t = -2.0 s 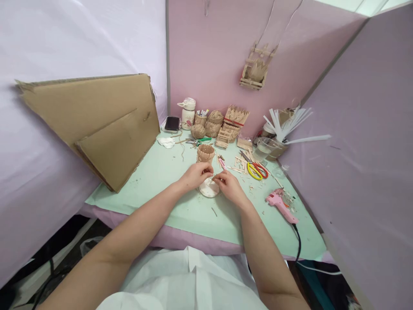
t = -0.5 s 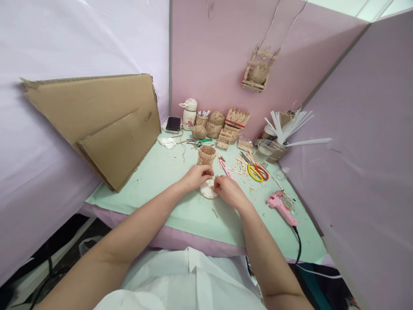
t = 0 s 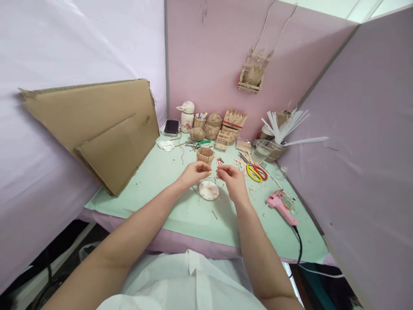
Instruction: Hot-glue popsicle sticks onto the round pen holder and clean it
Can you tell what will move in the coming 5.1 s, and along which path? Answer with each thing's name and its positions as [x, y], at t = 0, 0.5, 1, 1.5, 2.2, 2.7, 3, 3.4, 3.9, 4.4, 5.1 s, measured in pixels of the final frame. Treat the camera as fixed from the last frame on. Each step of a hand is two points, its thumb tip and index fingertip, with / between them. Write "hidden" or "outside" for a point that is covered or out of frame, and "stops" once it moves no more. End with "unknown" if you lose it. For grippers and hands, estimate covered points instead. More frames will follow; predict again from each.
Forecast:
pink hot glue gun: [277, 203] [277, 203] [277, 203] [277, 203] [277, 203] [277, 203] [277, 203] [277, 203] [277, 203] [278, 203] [260, 193]
right hand: [219, 169]/[218, 168] [215, 173]/[214, 172] [214, 174]/[213, 173] [213, 175]/[211, 175] [220, 171]/[219, 173] [215, 174]/[214, 175] [216, 173]/[214, 176] [228, 176]/[226, 176] [242, 189]/[238, 188] [276, 205]/[282, 202] [262, 196]/[250, 194]

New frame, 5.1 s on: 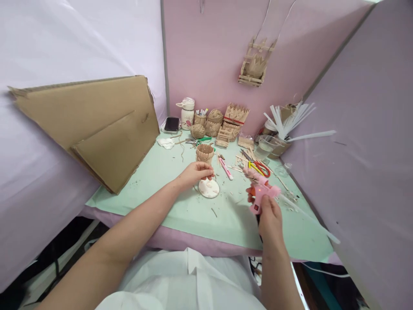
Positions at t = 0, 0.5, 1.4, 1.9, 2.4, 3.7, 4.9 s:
pink hot glue gun: [261, 191] [245, 197] [244, 196] [244, 196] [244, 196] [245, 196] [271, 194]
right hand: [263, 194]/[251, 192] [245, 199]/[234, 197] [245, 200]/[233, 201] [245, 200]/[233, 201] [245, 200]/[234, 202] [245, 199]/[234, 203] [270, 197]/[268, 195]

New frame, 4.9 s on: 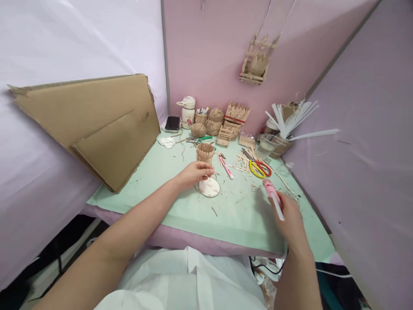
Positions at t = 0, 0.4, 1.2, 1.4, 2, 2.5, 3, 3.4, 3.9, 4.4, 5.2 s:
pink hot glue gun: [272, 193] [279, 199] stops
right hand: [271, 196]/[268, 194] [271, 193]/[272, 190] [225, 175]/[224, 177] [218, 171]/[218, 171] [217, 172]/[216, 173] [216, 172]/[217, 173] [216, 172]/[217, 173] [216, 173]/[216, 173] [216, 173]/[216, 173] [215, 173]/[216, 173] [215, 173]/[216, 177]

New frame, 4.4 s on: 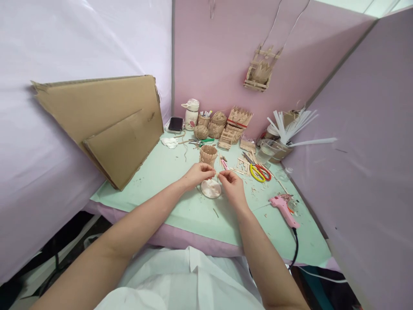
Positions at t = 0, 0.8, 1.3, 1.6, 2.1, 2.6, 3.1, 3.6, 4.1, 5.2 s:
small popsicle stick piece: [217, 176] [217, 176] [217, 177] [217, 178] [217, 177] [217, 177] [218, 176] [217, 177] [221, 178] [227, 184]
left hand: [217, 174]/[215, 175] [216, 175]/[215, 176] [216, 178]/[215, 178] [217, 178]/[215, 178] [218, 174]/[216, 176] [216, 176]/[216, 176] [215, 176]/[215, 177] [215, 176]/[215, 177] [218, 178]/[217, 179] [223, 185]/[225, 184]
right hand: [219, 174]/[219, 175] [218, 175]/[218, 179] [218, 176]/[218, 180] [218, 177]/[218, 180] [220, 175]/[220, 179] [219, 177]/[218, 180] [221, 176]/[220, 179] [227, 176]/[227, 177] [277, 203]/[286, 200] unknown

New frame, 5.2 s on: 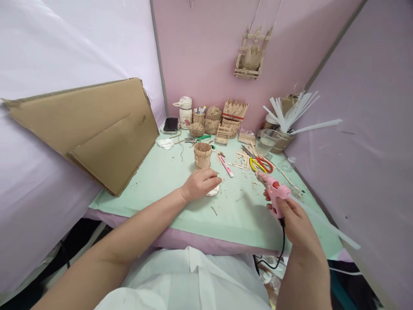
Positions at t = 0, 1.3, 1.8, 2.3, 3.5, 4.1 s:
pink hot glue gun: hidden [266, 199] [266, 198] hidden [281, 200] [281, 200]
small popsicle stick piece: [222, 181] [226, 187] [227, 188] [226, 187] [221, 176] [220, 178]
left hand: [218, 182]/[220, 181] [221, 189]/[224, 190] [221, 189]/[224, 190] [221, 187]/[224, 187] [218, 176]/[219, 178] [219, 177]/[218, 178]

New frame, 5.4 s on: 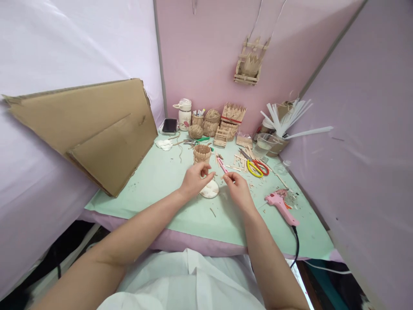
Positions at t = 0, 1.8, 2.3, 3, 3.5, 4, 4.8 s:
left hand: [213, 173]/[210, 168] [215, 170]/[207, 153] [216, 170]/[207, 154] [216, 169]/[206, 155] [216, 170]/[205, 155] [215, 169]/[205, 155] [216, 170]/[212, 156]
right hand: [224, 176]/[223, 179] [213, 159]/[213, 163] [214, 160]/[212, 162] [213, 160]/[213, 163] [212, 160]/[213, 163] [213, 160]/[213, 163] [214, 160]/[217, 161]

